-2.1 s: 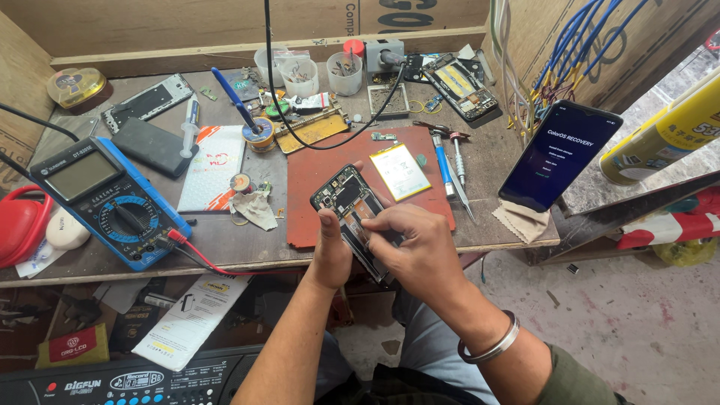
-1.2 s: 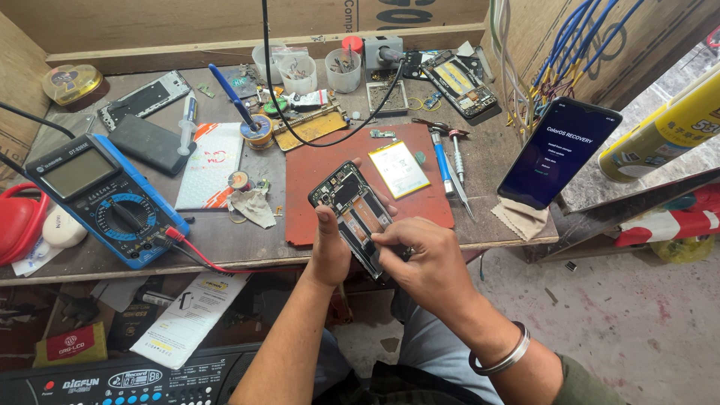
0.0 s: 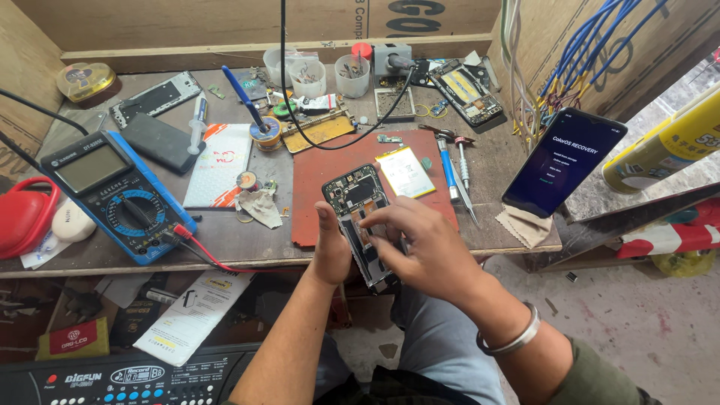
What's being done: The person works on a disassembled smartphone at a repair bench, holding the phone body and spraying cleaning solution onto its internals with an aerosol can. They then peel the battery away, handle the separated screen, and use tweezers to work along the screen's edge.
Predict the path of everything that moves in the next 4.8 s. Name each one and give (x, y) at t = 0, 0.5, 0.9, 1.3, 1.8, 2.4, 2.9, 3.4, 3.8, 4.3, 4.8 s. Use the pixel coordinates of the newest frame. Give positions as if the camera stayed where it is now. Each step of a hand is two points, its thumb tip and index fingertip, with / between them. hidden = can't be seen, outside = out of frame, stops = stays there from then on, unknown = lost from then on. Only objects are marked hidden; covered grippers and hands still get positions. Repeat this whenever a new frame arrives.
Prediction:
left hand: (313, 205)/(378, 184) (328, 211)/(385, 206) (327, 210)/(383, 199) (330, 210)/(386, 198) (332, 211)/(388, 201) (337, 207)/(387, 202) (335, 207)/(386, 202) (336, 206)/(388, 205) (338, 207)/(390, 206) (336, 208)/(387, 205) (332, 209)/(382, 191)
right hand: (381, 243)/(372, 227) (371, 236)/(367, 217) (371, 236)/(370, 219) (370, 239)/(374, 229) (377, 245)/(384, 240) (380, 246)/(386, 241) (377, 245)/(377, 220) (375, 247)/(382, 241) (379, 253)/(386, 246) (374, 258)/(383, 253) (374, 260)/(380, 252)

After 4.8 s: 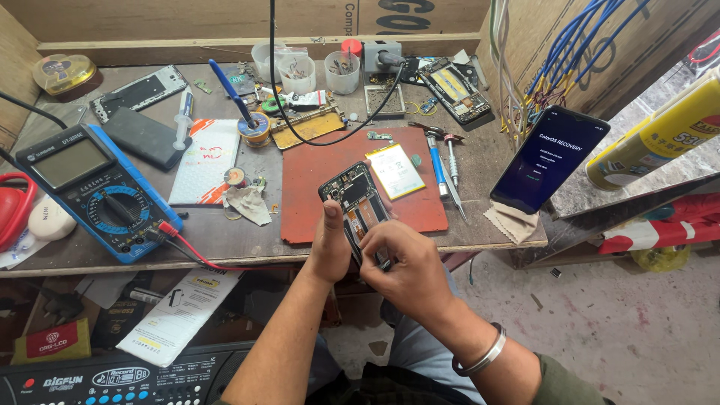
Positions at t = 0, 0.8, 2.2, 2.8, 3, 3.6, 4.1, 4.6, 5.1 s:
left hand: (322, 206)/(373, 188) (316, 205)/(370, 179) (308, 198)/(370, 183) (308, 198)/(376, 184) (314, 200)/(373, 167) (320, 217)/(352, 163) stops
right hand: (365, 257)/(371, 248) (378, 251)/(376, 219) (381, 270)/(382, 262) (400, 295)/(402, 289) (407, 260)/(408, 253) (389, 267)/(399, 261) (409, 250)/(381, 257) (367, 255)/(377, 254) (366, 248)/(378, 251)

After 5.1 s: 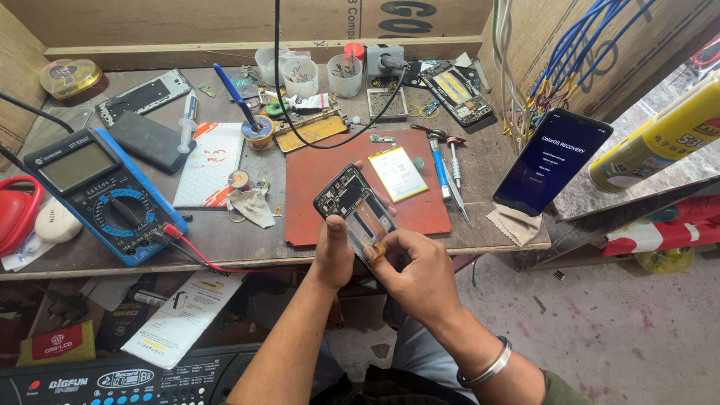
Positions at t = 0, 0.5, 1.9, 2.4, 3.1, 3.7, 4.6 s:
left hand: (327, 222)/(358, 168) (325, 222)/(357, 168) (314, 212)/(357, 165) (325, 224)/(356, 169) (348, 248)/(358, 170) (352, 252)/(362, 171) (326, 226)/(352, 166)
right hand: (369, 250)/(381, 253) (370, 253)/(381, 248) (378, 256)/(376, 243) (375, 256)/(380, 251) (378, 263)/(382, 261) (384, 268)/(389, 269) (409, 274)/(413, 272)

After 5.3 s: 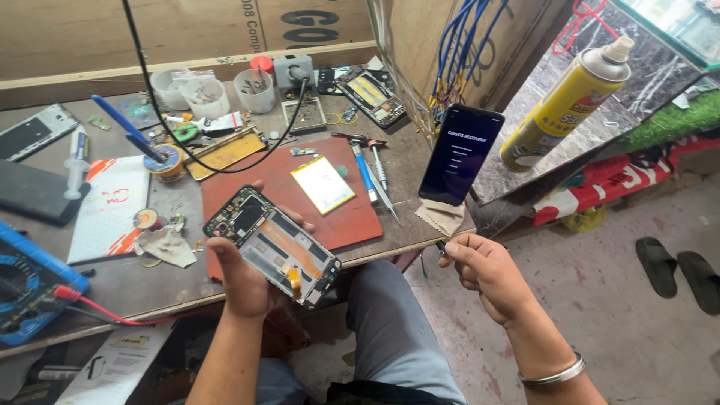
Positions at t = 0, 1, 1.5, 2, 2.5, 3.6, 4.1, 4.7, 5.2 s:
opened smartphone with cracked screen: (273, 246) (274, 247) (284, 244) (294, 240) (297, 240) (298, 241) (291, 242) (293, 241) (292, 226)
small black phone part: (442, 247) (467, 236) stops
left hand: (206, 241)/(262, 186) (208, 241)/(264, 186) (201, 234)/(275, 178) (210, 218)/(305, 198) (227, 216)/(304, 198) (242, 229)/(288, 180) (209, 223)/(279, 174) (217, 216)/(284, 176) (234, 209)/(296, 195)
right hand: (454, 246)/(450, 255) (488, 237)/(487, 237) (388, 243)/(372, 235) (341, 258)/(331, 240) (323, 261)/(316, 236) (328, 280)/(347, 258) (388, 286)/(382, 283) (356, 310)/(364, 303) (339, 285)/(341, 271)

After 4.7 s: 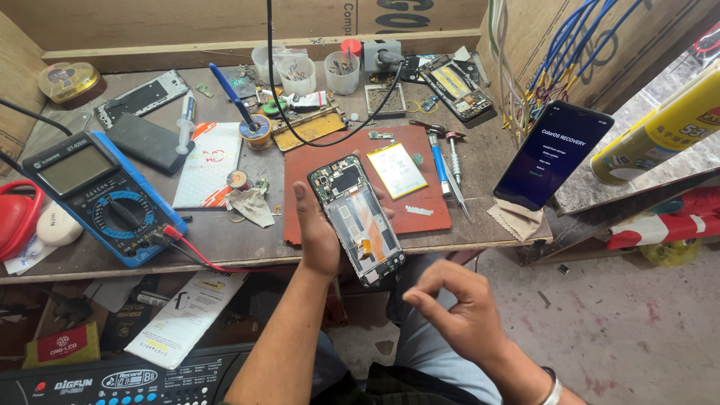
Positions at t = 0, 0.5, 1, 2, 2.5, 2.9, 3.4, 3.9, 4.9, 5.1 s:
opened smartphone with cracked screen: (356, 220) (357, 206) (387, 191) (343, 220) stops
metal tweezers: (457, 194) (457, 194) (457, 194) (457, 194) (457, 194) (455, 191) (452, 192) (459, 204) (431, 242) (427, 246)
left hand: (292, 185)/(356, 157) (307, 182)/(363, 177) (346, 199)/(327, 155) (304, 209)/(345, 182) (301, 197)/(350, 182) (310, 202)/(348, 172) (310, 202)/(346, 172) (309, 200)/(347, 175) (306, 197)/(352, 181) (306, 197)/(353, 180)
right hand: (406, 299)/(415, 294) (394, 271)/(399, 257) (438, 239)/(438, 229) (395, 272)/(391, 264) (456, 225)/(463, 212) (458, 218)/(461, 207) (461, 220)/(461, 203) (471, 223)/(473, 198) (432, 296)/(412, 262) (428, 299)/(407, 266)

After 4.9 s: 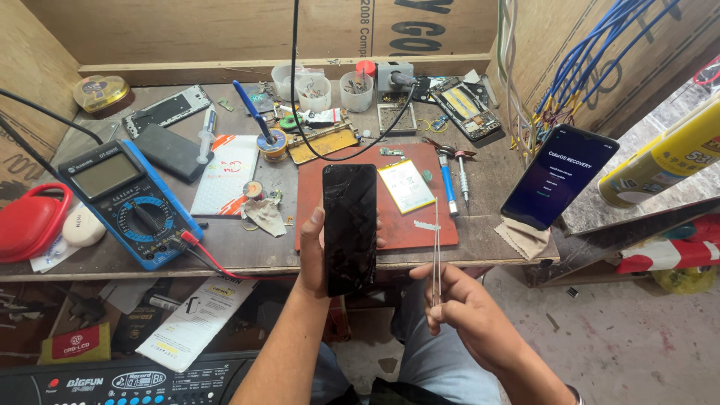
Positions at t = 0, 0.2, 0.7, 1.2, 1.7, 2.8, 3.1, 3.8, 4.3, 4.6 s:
right hand: (437, 311)/(417, 276) (433, 314)/(413, 280) (433, 314)/(412, 281) (432, 314)/(412, 278) (425, 312)/(411, 271) (422, 309)/(414, 284) unknown

